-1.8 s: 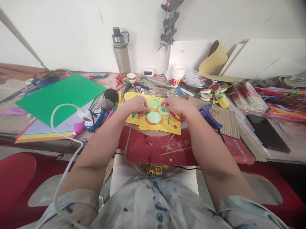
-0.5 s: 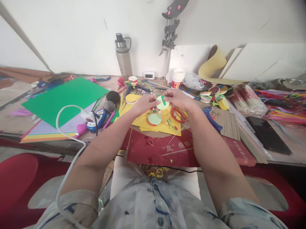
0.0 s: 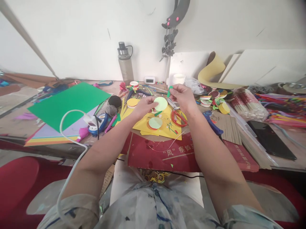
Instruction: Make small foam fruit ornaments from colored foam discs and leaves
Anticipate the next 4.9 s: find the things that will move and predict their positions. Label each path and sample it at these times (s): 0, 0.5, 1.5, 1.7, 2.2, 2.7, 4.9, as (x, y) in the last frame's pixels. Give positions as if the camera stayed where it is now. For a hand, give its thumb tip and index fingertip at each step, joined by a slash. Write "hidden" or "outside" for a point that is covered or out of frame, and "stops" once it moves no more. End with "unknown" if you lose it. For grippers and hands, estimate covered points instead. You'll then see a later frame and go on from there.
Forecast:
pale green and yellow foam disc: (161, 104) (159, 100) (154, 104) (152, 104) (150, 101) (148, 98) (154, 100)
dark green foam leaf: (170, 92) (166, 93) (163, 102) (162, 107) (162, 108) hidden (166, 115)
blue hot glue gun: (211, 121) (211, 121) (211, 121) (211, 121) (211, 121) (211, 121) (214, 113)
left hand: (158, 104)/(156, 105) (161, 103)/(157, 100) (158, 104)/(157, 103) (158, 103)/(155, 102) (154, 100)/(153, 98) (152, 96)/(151, 95) (156, 99)/(153, 98)
right hand: (166, 89)/(170, 91) (163, 91)/(167, 93) (162, 102)/(162, 98) (159, 108)/(161, 104) (161, 105)/(159, 103) (160, 115)/(152, 117) (215, 119)/(216, 115)

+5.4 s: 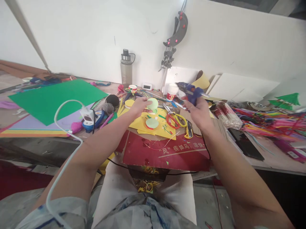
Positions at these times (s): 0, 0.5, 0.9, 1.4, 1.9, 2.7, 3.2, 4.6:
blue hot glue gun: (191, 92) (178, 100) (174, 102) stops
right hand: (185, 101)/(183, 96) (171, 104)/(168, 101) (167, 107)/(166, 104) (168, 106)/(167, 105) (167, 107)/(166, 103) (167, 107)/(167, 104) stops

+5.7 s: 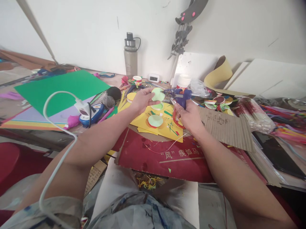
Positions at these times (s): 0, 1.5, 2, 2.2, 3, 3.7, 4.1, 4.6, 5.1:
pale green and yellow foam disc: (158, 95) (154, 95) (155, 96) (156, 96) (160, 101) (163, 103) stops
dark green foam leaf: (168, 113) (168, 113) (169, 108) (170, 105) (171, 96) (170, 97) (170, 96) (174, 97) (171, 98)
blue hot glue gun: (182, 96) (217, 119) stops
left hand: (156, 94)/(158, 91) (153, 95)/(154, 93) (155, 97)/(155, 94) (155, 96)/(156, 94) (158, 99)/(159, 98) (161, 102)/(163, 100) stops
right hand: (174, 102)/(174, 101) (170, 112)/(167, 110) (168, 114)/(166, 113) (167, 113)/(165, 113) (170, 93)/(175, 95) (168, 93)/(173, 98) (168, 94)/(172, 98) (171, 93)/(179, 96) (168, 90)/(173, 94)

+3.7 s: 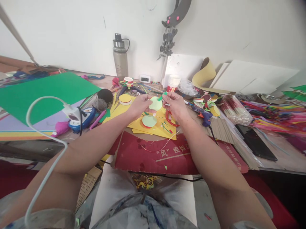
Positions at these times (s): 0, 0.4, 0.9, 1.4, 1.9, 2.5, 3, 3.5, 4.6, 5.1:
right hand: (159, 94)/(165, 98) (159, 95)/(164, 99) (163, 94)/(171, 97) (160, 91)/(164, 94) (163, 93)/(166, 96) (162, 95)/(165, 97) (162, 96)/(164, 97) (161, 96)/(163, 97) (159, 101)/(164, 94) (158, 101)/(165, 92)

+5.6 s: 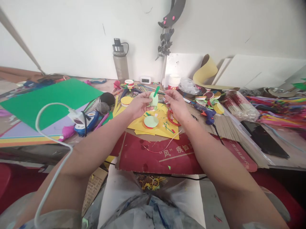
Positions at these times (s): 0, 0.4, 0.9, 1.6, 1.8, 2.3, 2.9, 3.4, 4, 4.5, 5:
pale green and yellow foam disc: (154, 99) (156, 101) (160, 99) (164, 93) (164, 92) (163, 95) (159, 97) (158, 97) (159, 98) (161, 98) (159, 99)
dark green foam leaf: (156, 92) (162, 93) (166, 91) (172, 84) (172, 84) (169, 86) (165, 87) (161, 87) (162, 87) stops
green round base with white rim: hidden hidden (153, 107) (153, 100) (152, 97) (158, 97) (155, 97) (156, 95) (158, 97) stops
left hand: (154, 100)/(154, 95) (157, 101)/(159, 98) (151, 108)/(145, 106) (147, 103)/(145, 99) (149, 102)/(146, 96) (157, 98)/(157, 97) (152, 92)/(152, 91) (154, 95)/(155, 91) (157, 95)/(157, 93) (160, 97)/(159, 93) (159, 96)/(158, 98)
right hand: (163, 94)/(164, 93) (155, 99)/(159, 101) (159, 98)/(164, 101) (164, 91)/(168, 96) (165, 92)/(168, 95) (163, 93)/(167, 96) (160, 95)/(165, 96) (161, 94)/(165, 97) (163, 95)/(167, 97) (162, 97)/(166, 93) (160, 96)/(163, 99)

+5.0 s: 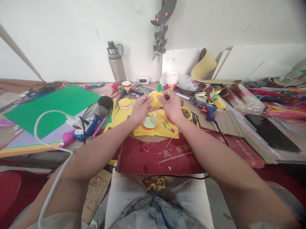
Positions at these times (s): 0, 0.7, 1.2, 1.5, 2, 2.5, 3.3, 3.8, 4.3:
pale green and yellow foam disc: (155, 99) (156, 100) (156, 101) (156, 101) (156, 98) (160, 92) (156, 102) stops
dark green foam leaf: (159, 88) (159, 90) (159, 90) (160, 92) (164, 90) (171, 85) (159, 93) (159, 96) (160, 95)
green round base with white rim: (155, 99) (155, 100) (156, 102) (156, 102) (154, 99) (148, 100) (154, 102) (155, 102) (156, 105)
left hand: (156, 96)/(155, 98) (156, 98)/(155, 98) (154, 93)/(157, 96) (154, 95)/(154, 98) (154, 101)/(153, 97) (147, 98)/(147, 96) (151, 103)/(156, 97) (154, 102)/(157, 99) (154, 101)/(155, 100)
right hand: (157, 95)/(160, 98) (156, 95)/(160, 93) (156, 93)/(160, 92) (157, 94)/(161, 95) (158, 94)/(163, 94) (163, 88)/(168, 89) (157, 98)/(160, 96) (160, 100)/(160, 99) (159, 101)/(160, 100)

